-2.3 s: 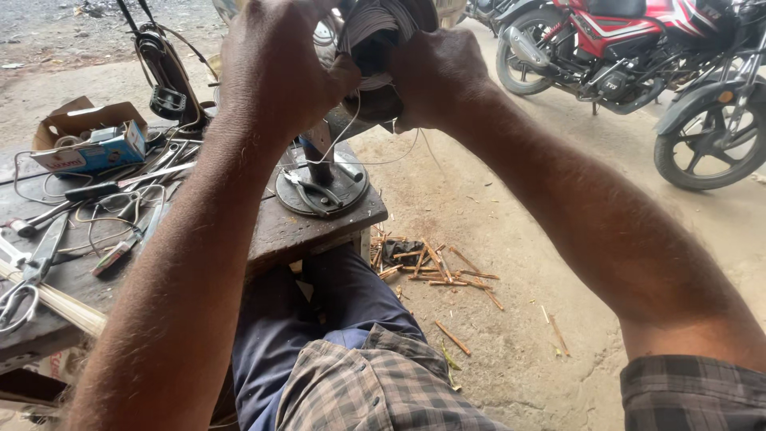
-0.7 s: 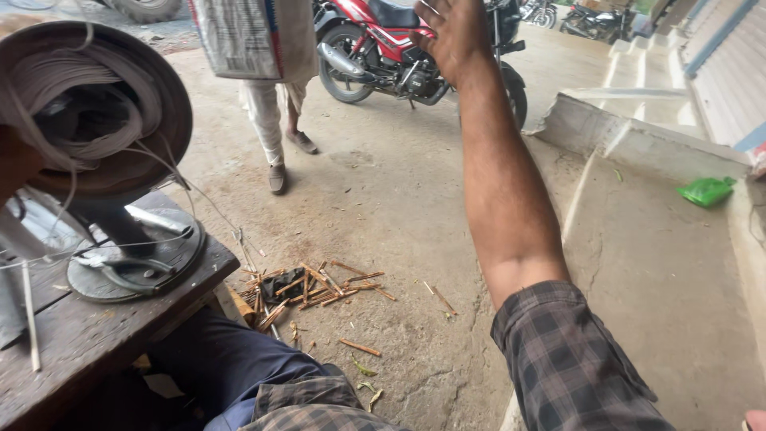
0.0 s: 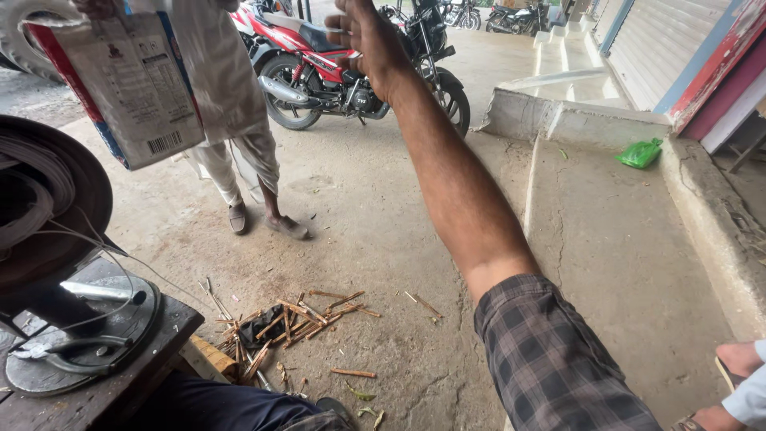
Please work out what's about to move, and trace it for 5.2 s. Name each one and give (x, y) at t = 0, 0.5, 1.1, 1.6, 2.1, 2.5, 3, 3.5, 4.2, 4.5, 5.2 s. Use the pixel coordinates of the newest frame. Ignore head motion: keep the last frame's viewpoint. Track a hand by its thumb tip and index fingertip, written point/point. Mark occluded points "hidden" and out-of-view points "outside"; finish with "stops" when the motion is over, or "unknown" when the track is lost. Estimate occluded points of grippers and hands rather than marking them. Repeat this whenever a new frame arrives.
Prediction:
small yellow lighter: hidden hidden hidden hidden hidden (134, 186) (146, 246) (84, 313) outside stops
right hand: outside outside (308, 13)/(282, 57) (214, 222)/(213, 217) (176, 229)/(170, 200) (130, 190)/(117, 154) (188, 214)/(190, 222) (1, 424)/(3, 414) (171, 287)/(168, 281) (163, 214)/(145, 190) (130, 216)/(121, 174)

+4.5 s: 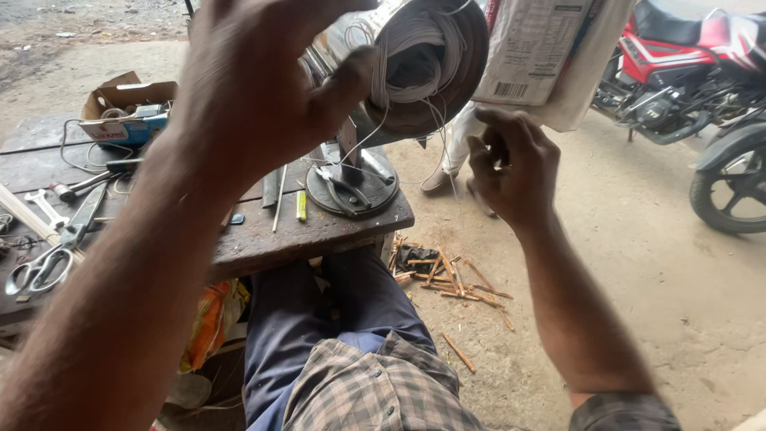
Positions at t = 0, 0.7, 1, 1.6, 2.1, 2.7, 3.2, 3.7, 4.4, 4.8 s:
left hand: (362, 59)/(359, 11) (398, 48)/outside (396, 49)/outside (395, 61)/outside (398, 62)/outside (405, 67)/(395, 16) (402, 71)/outside (402, 72)/outside (398, 66)/(389, 7) (397, 60)/outside
right hand: (475, 137)/(482, 112) (454, 126)/(470, 90) (448, 137)/(464, 87) (437, 133)/(420, 69) (444, 132)/(425, 84) (464, 124)/(418, 68) (456, 124)/(445, 76) (438, 133)/(434, 82) (421, 121)/(420, 70) (429, 89)/(420, 72)

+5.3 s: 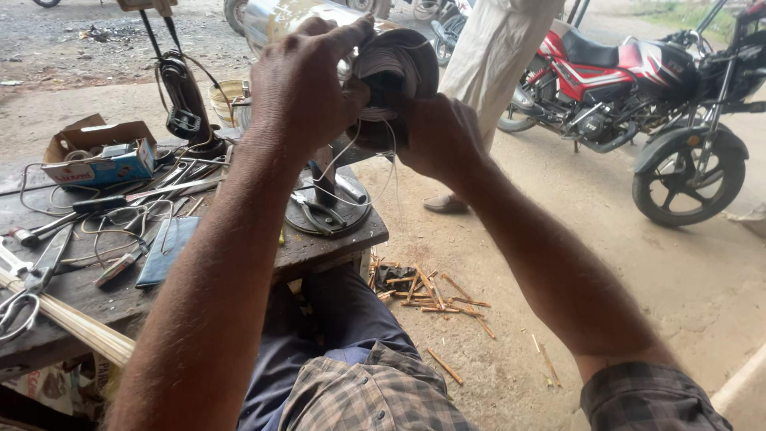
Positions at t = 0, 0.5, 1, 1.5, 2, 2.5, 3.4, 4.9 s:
right hand: (386, 134)/(380, 99) (361, 123)/(372, 103) (380, 123)/(372, 99) (365, 116)/(357, 94) (361, 123)/(365, 100) (368, 132)/(368, 110) (381, 119)/(368, 96) (367, 110)/(366, 97)

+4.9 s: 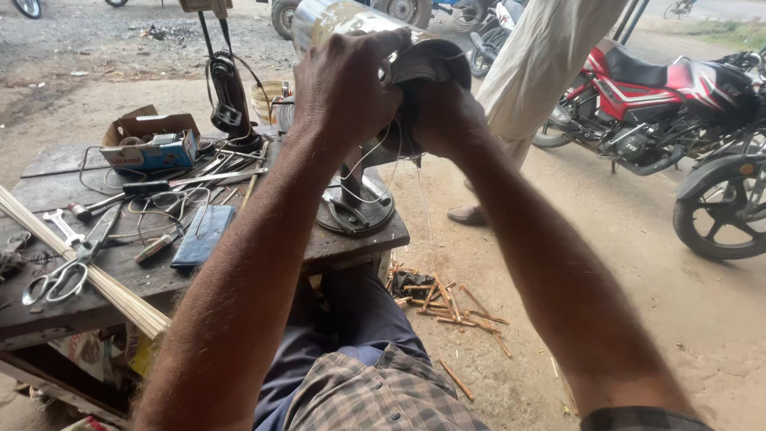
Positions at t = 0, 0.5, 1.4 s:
left hand: (392, 88)/(406, 32) (353, 104)/(364, 42) (331, 102)/(344, 41)
right hand: (402, 114)/(402, 102) (369, 122)/(374, 104) (390, 159)/(403, 151)

